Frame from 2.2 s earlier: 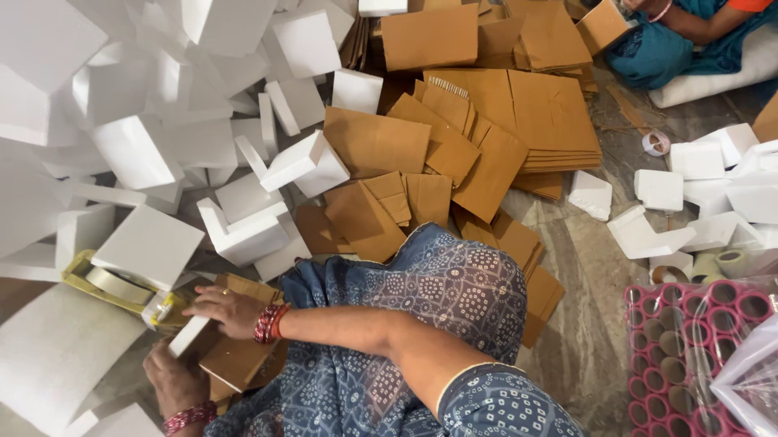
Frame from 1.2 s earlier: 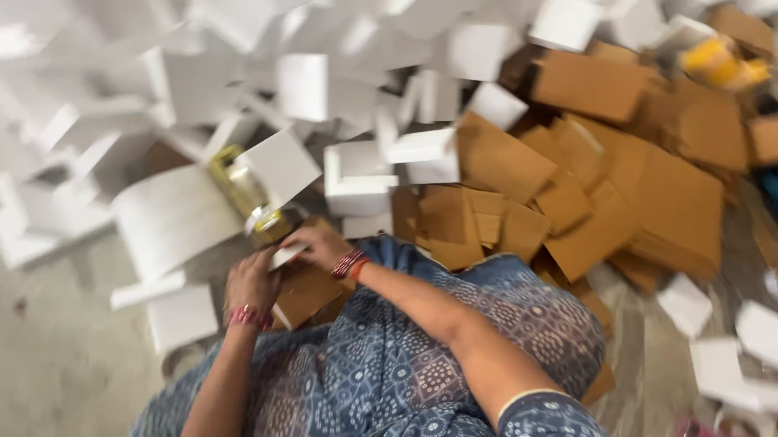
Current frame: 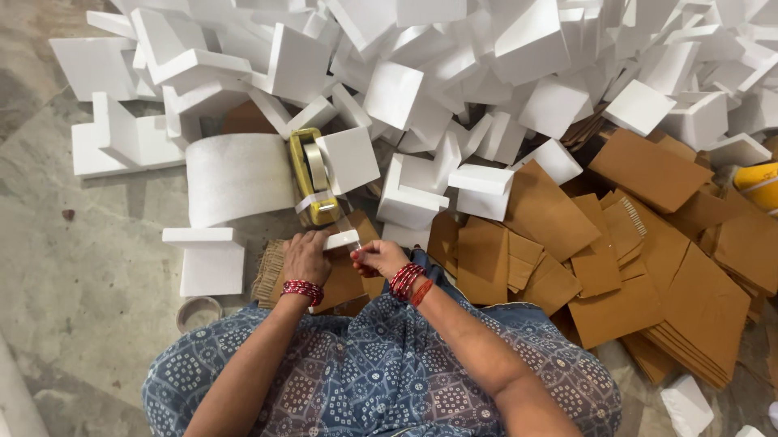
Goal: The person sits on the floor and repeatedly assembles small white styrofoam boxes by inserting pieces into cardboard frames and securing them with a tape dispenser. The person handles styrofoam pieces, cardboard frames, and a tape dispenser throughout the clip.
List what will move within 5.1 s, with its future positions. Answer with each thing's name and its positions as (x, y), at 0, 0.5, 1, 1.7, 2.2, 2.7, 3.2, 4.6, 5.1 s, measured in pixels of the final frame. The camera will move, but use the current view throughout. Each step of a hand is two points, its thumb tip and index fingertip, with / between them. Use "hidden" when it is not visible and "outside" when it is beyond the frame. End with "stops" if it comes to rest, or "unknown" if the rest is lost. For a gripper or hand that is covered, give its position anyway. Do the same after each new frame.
white foam corner piece with brown cardboard lining: (339, 261) (340, 260) (338, 261) (341, 261) (341, 263) (343, 265) (355, 256) (356, 255) (361, 264)
left hand: (321, 252)/(329, 235) (322, 254)/(327, 237) (322, 256)/(331, 237) (322, 258)/(329, 241) (323, 256)/(327, 240) (317, 259)/(323, 238) (333, 248)/(335, 227) (339, 255)/(336, 236) (339, 257)/(337, 242)
right hand: (357, 254)/(359, 257) (353, 257)/(358, 248) (359, 218)/(355, 216) (335, 224)/(338, 230) (355, 236)/(351, 227) (360, 247)/(357, 231) (339, 187)/(342, 189) (348, 263)/(345, 256) (339, 202)/(339, 209)

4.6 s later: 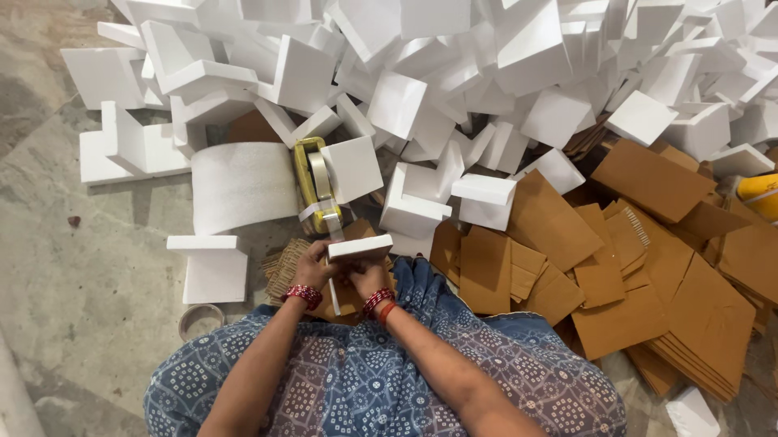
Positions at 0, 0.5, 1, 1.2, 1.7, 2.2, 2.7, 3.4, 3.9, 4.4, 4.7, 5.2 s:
white foam corner piece with brown cardboard lining: (355, 263) (360, 273) (362, 274) (362, 279) (362, 278) (362, 274) (365, 243) (333, 273) (326, 276) (331, 271) stops
left hand: (338, 263)/(336, 244) (338, 265)/(336, 250) (342, 266)/(339, 250) (342, 269)/(339, 252) (346, 272)/(338, 249) (348, 269)/(338, 248) (344, 242)/(321, 217) (327, 262)/(328, 241) (297, 225)/(297, 222) (322, 266)/(320, 227) (320, 261)/(323, 231) (328, 264)/(330, 243)
right hand: (347, 271)/(345, 265) (339, 210)/(338, 217) (333, 225)/(337, 230) (333, 229)/(338, 234) (355, 240)/(364, 240) (356, 262)/(357, 243) (386, 238)/(401, 238) (345, 260)/(346, 238) (351, 262)/(348, 237) (353, 259)/(349, 234) (349, 259)/(347, 232) (346, 246)/(340, 232)

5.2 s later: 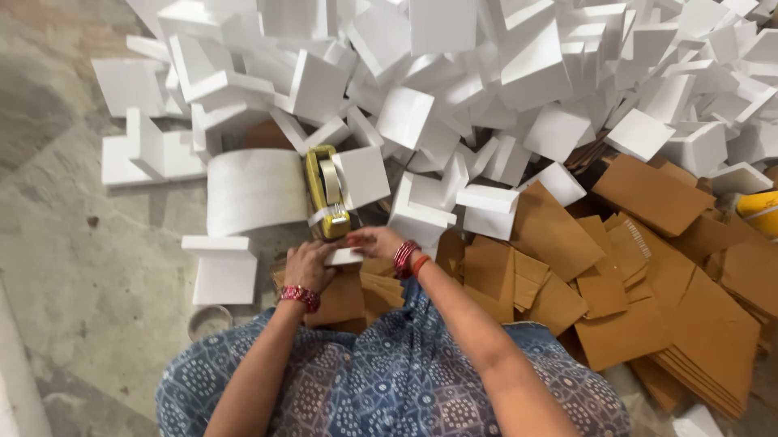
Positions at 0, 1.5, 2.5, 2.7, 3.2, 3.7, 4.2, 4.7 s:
white foam corner piece with brown cardboard lining: (339, 277) (344, 273) (348, 274) (350, 275) (348, 277) (349, 276) (348, 270) (367, 267)
right hand: (351, 250)/(345, 237) (359, 278)/(363, 267) (338, 227)/(337, 232) (340, 234)/(339, 238) (350, 250)/(350, 245) (348, 262)/(349, 225) (370, 261)/(371, 243) (337, 205)/(349, 212)

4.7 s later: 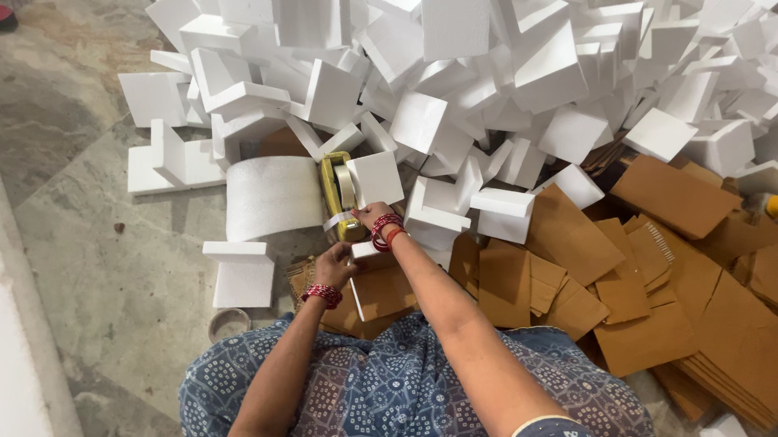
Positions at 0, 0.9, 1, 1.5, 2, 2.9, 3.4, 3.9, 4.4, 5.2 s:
white foam corner piece with brown cardboard lining: (378, 273) (373, 267) (375, 269) (373, 268) (375, 268) (378, 285) (377, 284) (385, 285) (384, 287) (355, 275)
left hand: (357, 264)/(352, 248) (353, 267)/(352, 247) (352, 269)/(352, 248) (362, 268)/(355, 249) (360, 267)/(354, 251) (362, 281)/(358, 263) (365, 281)/(358, 263) (368, 280)/(350, 266) (370, 281)/(365, 263) (345, 273)/(341, 244)
right hand: (349, 212)/(360, 219) (368, 281)/(367, 285) (364, 282)/(365, 284) (366, 276)/(362, 273) (368, 278)/(370, 271) (348, 233)/(348, 238) (345, 233)/(350, 239) (365, 256)/(377, 253) (361, 247)/(366, 241) (354, 272)/(364, 228)

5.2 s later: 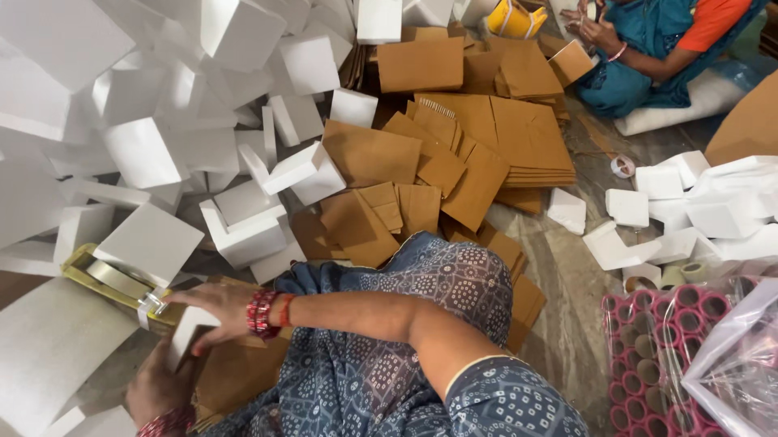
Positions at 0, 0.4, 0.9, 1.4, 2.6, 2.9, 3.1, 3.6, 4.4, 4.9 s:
white foam corner piece with brown cardboard lining: (209, 350) (212, 354) (211, 353) (210, 338) (238, 318) (244, 315) (242, 317) (243, 337) (258, 342) (260, 363)
left hand: (199, 356)/(170, 334) (203, 351)/(182, 325) (207, 350)/(184, 325) (203, 357)/(178, 335) (221, 343)/(199, 334) (216, 350)/(194, 330) (214, 353)/(194, 328) (219, 361)/(206, 339) (230, 365)/(213, 353) (261, 386)/(264, 359)
right hand: (200, 352)/(176, 303) (140, 304)/(154, 292) (143, 305)/(164, 298) (212, 317)/(203, 303) (242, 344)/(236, 326) (248, 352)/(252, 343) (248, 341)/(243, 331) (209, 309)/(211, 308) (220, 327)/(233, 319) (272, 298)/(273, 282)

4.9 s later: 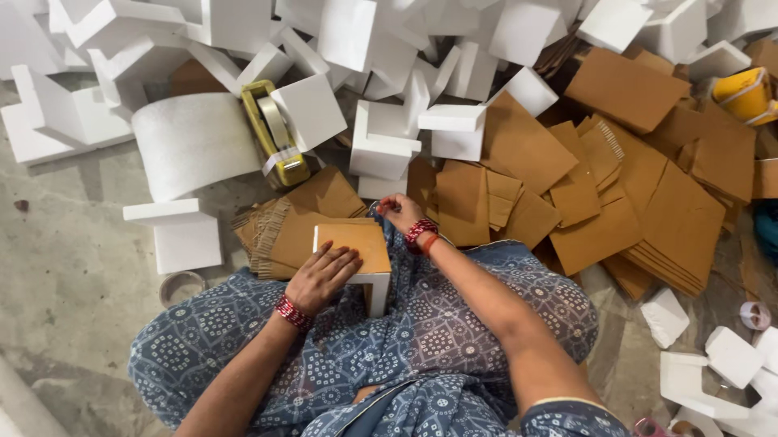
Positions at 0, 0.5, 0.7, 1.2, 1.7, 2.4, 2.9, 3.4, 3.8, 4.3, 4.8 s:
white foam corner piece with brown cardboard lining: (353, 257) (356, 249) (355, 241) (351, 237) (360, 269) hidden hidden hidden hidden hidden hidden
white foam corner piece: (453, 131) (453, 131) (453, 131) (453, 131) (453, 131) (464, 129) (473, 104) (357, 196) (327, 260) (386, 186) (329, 208)
brown cardboard sheet: (298, 239) (298, 239) (298, 239) (298, 239) (298, 239) (298, 239) (294, 235) (241, 237) (208, 246) (187, 250) (175, 249)
left hand: (342, 275)/(358, 256) (347, 270)/(359, 255) (346, 266)/(358, 249) (344, 252)/(349, 247) (240, 211)/(256, 207) (293, 232)/(279, 216) (294, 238)/(273, 222) (230, 219)/(221, 216) (244, 215)/(238, 205) (221, 218)/(211, 213) (236, 219)/(225, 207)
right hand: (372, 213)/(378, 201) (382, 208)/(397, 181) (363, 237)/(360, 195) (367, 197)/(379, 174) (365, 260)/(351, 240) (472, 143)/(474, 103) (505, 124)/(525, 116) (385, 206)/(391, 183) (351, 261)/(346, 242) (402, 201)/(406, 201) (353, 217)/(354, 194)

